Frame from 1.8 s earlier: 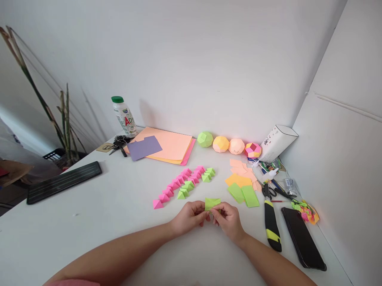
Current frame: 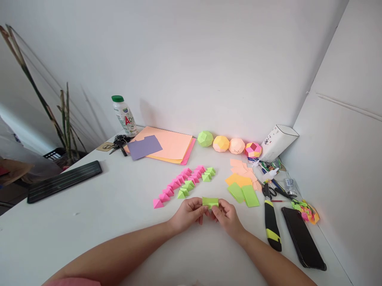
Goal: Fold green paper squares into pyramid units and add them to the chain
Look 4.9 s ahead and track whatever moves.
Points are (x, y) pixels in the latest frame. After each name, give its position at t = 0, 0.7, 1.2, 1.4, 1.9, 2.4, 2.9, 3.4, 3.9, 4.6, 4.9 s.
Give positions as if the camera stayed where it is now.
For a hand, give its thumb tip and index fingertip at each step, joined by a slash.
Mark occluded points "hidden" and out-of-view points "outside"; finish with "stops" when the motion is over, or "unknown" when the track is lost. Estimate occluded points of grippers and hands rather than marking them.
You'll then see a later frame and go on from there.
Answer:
left hand: (210, 206)/(209, 211) (209, 206)/(207, 212) (211, 210)/(209, 215) (210, 211)/(208, 217) (207, 215)/(206, 218) (207, 212)/(206, 215) (208, 215)/(206, 216) (208, 205)/(199, 204) (207, 202)/(208, 201) (208, 208)/(209, 210) (209, 207)/(203, 210)
right hand: (213, 206)/(211, 209) (213, 205)/(213, 214) (212, 207)/(212, 216) (211, 209)/(212, 215) (212, 216)/(212, 216) (211, 212)/(212, 214) (213, 210)/(215, 215) (213, 209)/(215, 212) (219, 210)/(214, 194) (213, 208)/(212, 211) (212, 207)/(213, 213)

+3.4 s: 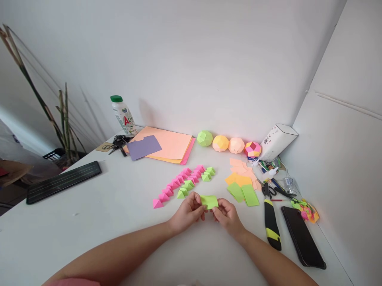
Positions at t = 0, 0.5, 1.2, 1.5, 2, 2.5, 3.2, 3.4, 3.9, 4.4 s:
green paper square: (209, 202) (211, 202) (211, 206) (209, 209) (209, 214) (210, 215) (208, 215) (208, 214) (208, 212) (209, 211)
left hand: (208, 205)/(199, 204) (206, 202)/(207, 201) (208, 207)/(208, 209) (209, 207)/(203, 209) (208, 210)/(202, 212) (209, 211)/(204, 212) (207, 210)/(213, 205) (207, 212)/(215, 203) (208, 211)/(214, 202) (209, 210)/(213, 206)
right hand: (213, 208)/(215, 211) (218, 210)/(214, 194) (213, 207)/(211, 211) (212, 207)/(213, 213) (211, 207)/(217, 215) (211, 209)/(214, 217) (211, 209)/(214, 216) (211, 208)/(216, 216) (214, 207)/(215, 214) (212, 209)/(214, 213)

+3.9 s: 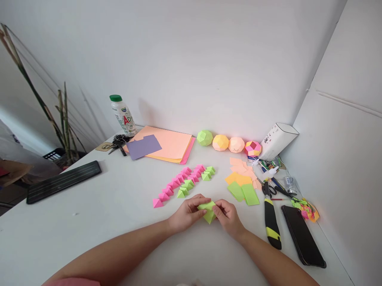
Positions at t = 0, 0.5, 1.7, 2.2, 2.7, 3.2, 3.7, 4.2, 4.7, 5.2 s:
left hand: (208, 211)/(214, 201) (209, 210)/(213, 205) (208, 209)/(210, 215) (208, 209)/(208, 216) (209, 210)/(210, 206) (210, 210)/(209, 204) (209, 207)/(208, 207) (210, 206)/(208, 209) (209, 207)/(207, 209) (209, 205)/(204, 209)
right hand: (214, 206)/(215, 213) (212, 209)/(214, 212) (212, 208)/(212, 209) (214, 207)/(212, 212) (214, 205)/(212, 208) stops

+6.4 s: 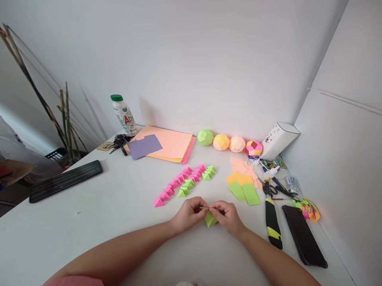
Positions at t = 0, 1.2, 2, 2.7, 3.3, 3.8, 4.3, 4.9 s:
green paper square: (209, 217) (208, 212) (209, 209) (207, 207) (206, 208) (208, 209) stops
left hand: (208, 209)/(206, 212) (206, 204)/(200, 206) (204, 196)/(201, 198) (207, 203)/(201, 202) (207, 208)/(210, 200) (209, 207)/(212, 206) (209, 207)/(210, 212) (209, 208)/(209, 214)
right hand: (211, 209)/(209, 212) (218, 206)/(219, 209) (215, 204)/(215, 207) (211, 209)/(211, 199) (212, 208)/(215, 212) (214, 206)/(216, 210) (214, 206)/(215, 204) (213, 206)/(214, 209)

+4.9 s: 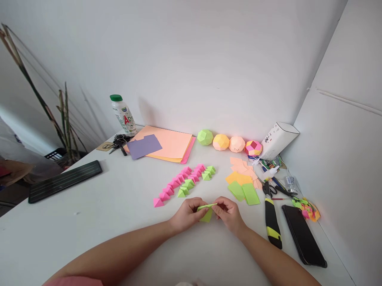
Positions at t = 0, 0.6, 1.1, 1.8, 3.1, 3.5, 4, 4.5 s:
left hand: (209, 208)/(209, 214) (210, 209)/(208, 214) (209, 208)/(208, 214) (211, 209)/(209, 212) (209, 208)/(208, 213) (209, 211)/(206, 213) (206, 205)/(204, 205) (209, 211)/(207, 213)

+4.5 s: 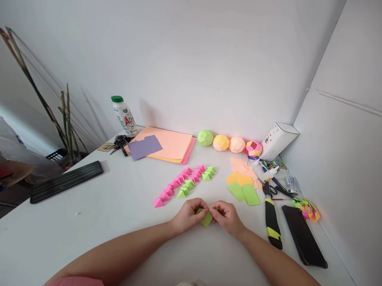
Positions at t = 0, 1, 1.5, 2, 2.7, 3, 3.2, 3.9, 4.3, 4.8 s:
green paper square: (206, 218) (208, 215) (209, 210) (210, 210) (210, 212) (210, 212) (209, 213) stops
left hand: (209, 211)/(207, 213) (208, 211)/(203, 211) (207, 203)/(205, 207) (207, 203)/(206, 203) (211, 211)/(212, 203) stops
right hand: (210, 210)/(210, 214) (217, 208)/(220, 211) (216, 202)/(215, 206) (215, 204)/(219, 211) (214, 204)/(216, 212) (215, 204)/(213, 202) (214, 205)/(214, 205) (212, 207)/(211, 207) stops

